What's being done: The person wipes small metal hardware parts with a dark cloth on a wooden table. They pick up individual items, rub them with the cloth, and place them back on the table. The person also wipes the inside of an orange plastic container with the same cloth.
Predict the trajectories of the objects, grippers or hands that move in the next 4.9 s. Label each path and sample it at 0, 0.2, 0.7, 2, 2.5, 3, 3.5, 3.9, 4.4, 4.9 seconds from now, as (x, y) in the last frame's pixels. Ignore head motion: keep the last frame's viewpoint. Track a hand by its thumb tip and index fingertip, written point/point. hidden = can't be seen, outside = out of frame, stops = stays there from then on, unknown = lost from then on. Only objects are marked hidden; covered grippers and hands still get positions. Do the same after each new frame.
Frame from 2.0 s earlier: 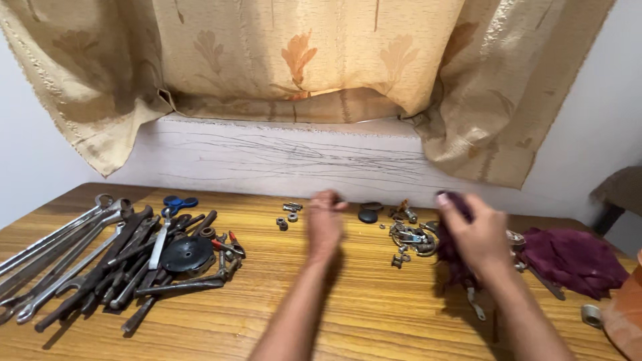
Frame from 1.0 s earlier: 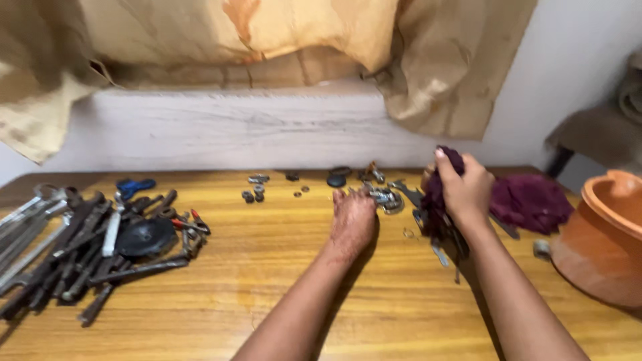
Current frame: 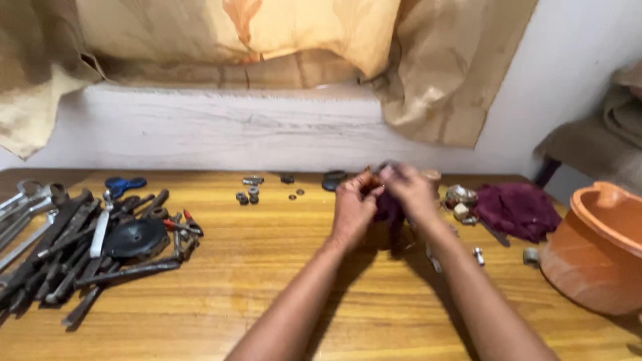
maroon wiping cloth: (390, 209) (378, 211) (381, 219) (349, 192) (371, 207) (395, 206) (384, 207) (384, 211) (384, 207) (362, 214)
left hand: (370, 190)/(373, 178) (362, 190)/(365, 180) (359, 194)/(358, 179) (339, 178)/(354, 169) (342, 189)/(365, 186) (306, 177)/(311, 172) (294, 166)/(301, 165) (291, 186)/(303, 172) (305, 197)/(312, 186) (355, 185)/(357, 176)
right hand: (384, 171)/(383, 168) (367, 183)/(363, 193) (366, 181)/(364, 196) (339, 193)/(344, 182) (380, 173)/(375, 173) (405, 171)/(397, 172) (391, 174)/(384, 177) (391, 175)/(382, 181) (392, 171)/(384, 175) (370, 183)/(365, 185)

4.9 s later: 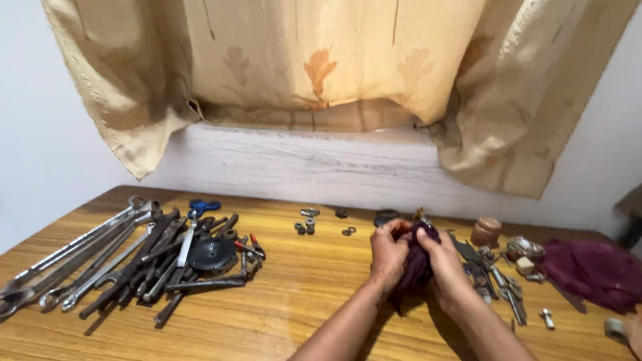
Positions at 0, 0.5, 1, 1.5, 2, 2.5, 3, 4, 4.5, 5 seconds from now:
maroon wiping cloth: (415, 263) (443, 272) (427, 267) (483, 243) (494, 250) (428, 273) (461, 287) (452, 275) (530, 233) (506, 236)
left hand: (409, 232)/(412, 224) (436, 250)/(436, 241) (417, 230)/(419, 228) (332, 211)/(338, 206) (396, 232)/(399, 231) (422, 237)/(416, 234) (441, 253)/(440, 249) (327, 231)/(322, 220) (413, 265)/(417, 256) (438, 241)/(442, 232)
right hand: (425, 232)/(419, 233) (444, 228)/(453, 233) (420, 235)/(436, 244) (497, 205)/(497, 220) (509, 215)/(508, 223) (428, 232)/(422, 242) (445, 235)/(443, 263) (448, 221)/(438, 246) (548, 217)/(546, 215) (507, 216)/(513, 199)

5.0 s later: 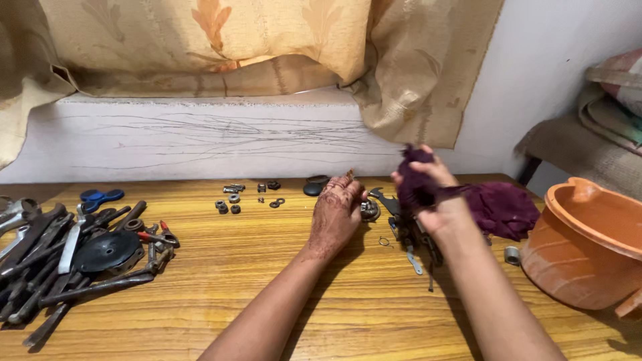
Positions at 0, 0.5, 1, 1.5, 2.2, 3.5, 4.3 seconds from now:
maroon wiping cloth: (415, 186) (366, 197) (372, 190) (361, 219) (361, 211) (450, 187) (404, 201)
left hand: (358, 199)/(361, 190) (354, 179)/(352, 183) (336, 176)/(337, 186) (350, 184)/(349, 186) (241, 165)/(241, 164) (387, 227)/(400, 222) (382, 203)/(380, 195)
right hand: (414, 167)/(420, 150) (358, 186)/(357, 174) (362, 196)/(366, 172) (353, 200)/(356, 191) (347, 204)/(367, 207) (455, 168)/(452, 170) (396, 189)/(405, 176)

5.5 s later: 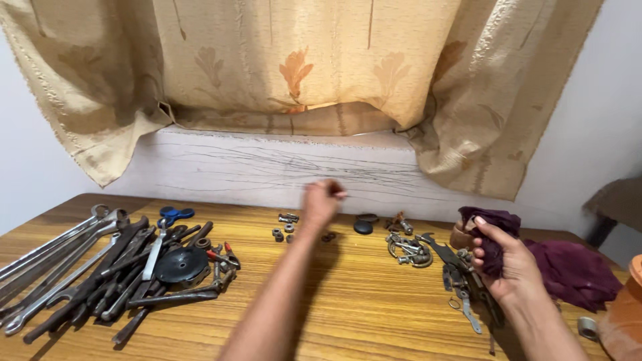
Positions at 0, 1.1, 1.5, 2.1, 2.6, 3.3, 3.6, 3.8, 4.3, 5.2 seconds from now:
maroon wiping cloth: (492, 239) (444, 242) (461, 237) (491, 242) (432, 266) (439, 278) stops
left hand: (342, 194)/(345, 192) (334, 231)/(337, 229) (344, 236)/(347, 230) (400, 252)/(398, 242) (418, 244)/(423, 233) (394, 227)/(400, 223) (303, 204)/(302, 202) (289, 202)/(293, 201) (285, 218)/(298, 209) (295, 230)/(296, 217)
right hand: (477, 221)/(477, 226) (428, 237)/(436, 234) (446, 229)/(455, 226) (500, 218)/(485, 217) (420, 239)/(417, 243) (445, 223)/(436, 247) (441, 230)/(440, 247) (441, 228)/(438, 250) (443, 228)/(438, 254) (444, 231)/(443, 257)

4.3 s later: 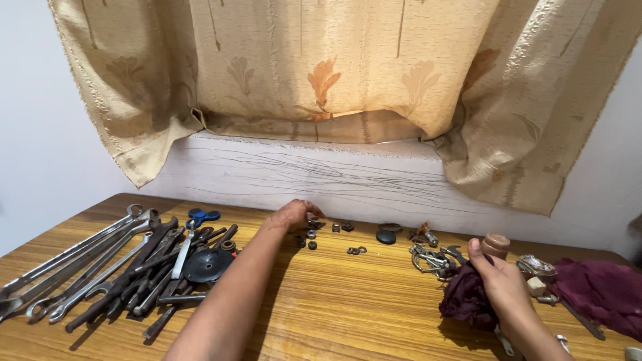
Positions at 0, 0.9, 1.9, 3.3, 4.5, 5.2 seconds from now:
maroon wiping cloth: (466, 296) (470, 299) (470, 300) (472, 309) (467, 302) (465, 304)
bunch of steel nuts: (307, 240) (307, 240) (300, 240) (284, 216) stops
left hand: (309, 226)/(322, 217) (319, 238)/(320, 225) (299, 247)/(312, 241) (351, 226)/(357, 227) (374, 222)/(375, 225) (377, 218)/(379, 220)
right hand: (474, 243)/(468, 270) (475, 246)/(474, 273) (474, 248)/(475, 272) (474, 250)/(481, 286) (469, 248)/(467, 273) (465, 246)/(467, 276)

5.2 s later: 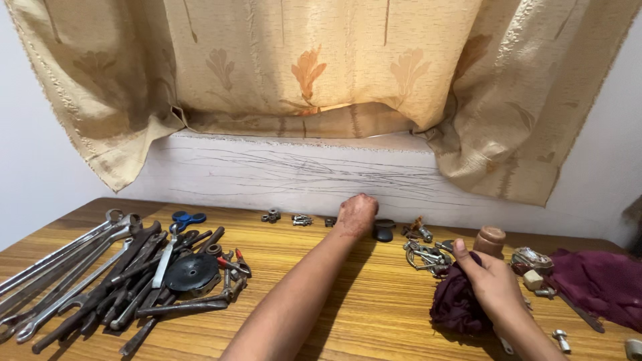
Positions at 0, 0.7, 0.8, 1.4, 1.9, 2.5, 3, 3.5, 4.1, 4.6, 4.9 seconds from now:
maroon wiping cloth: (458, 301) (481, 282) (479, 282) (515, 260) (501, 263) (487, 274) (406, 283) (538, 251) (527, 274) (512, 265) (508, 275)
left hand: (368, 214)/(370, 216) (419, 260)/(421, 258) (425, 261)/(429, 258) (427, 238)/(428, 227) (442, 241)/(449, 225) (470, 264)/(462, 248) (374, 223)/(398, 236) (252, 241)/(230, 231) (400, 260)/(393, 253) (438, 267)/(447, 249) (440, 262)/(442, 254)
right hand: (458, 242)/(460, 272) (494, 232)/(490, 246) (498, 231)/(493, 245) (513, 241)/(524, 235) (505, 244)/(515, 231) (483, 235)/(470, 249) (402, 270)/(402, 248) (565, 222)/(549, 243) (520, 249)/(549, 227) (509, 243)/(526, 239) (507, 243)/(518, 245)

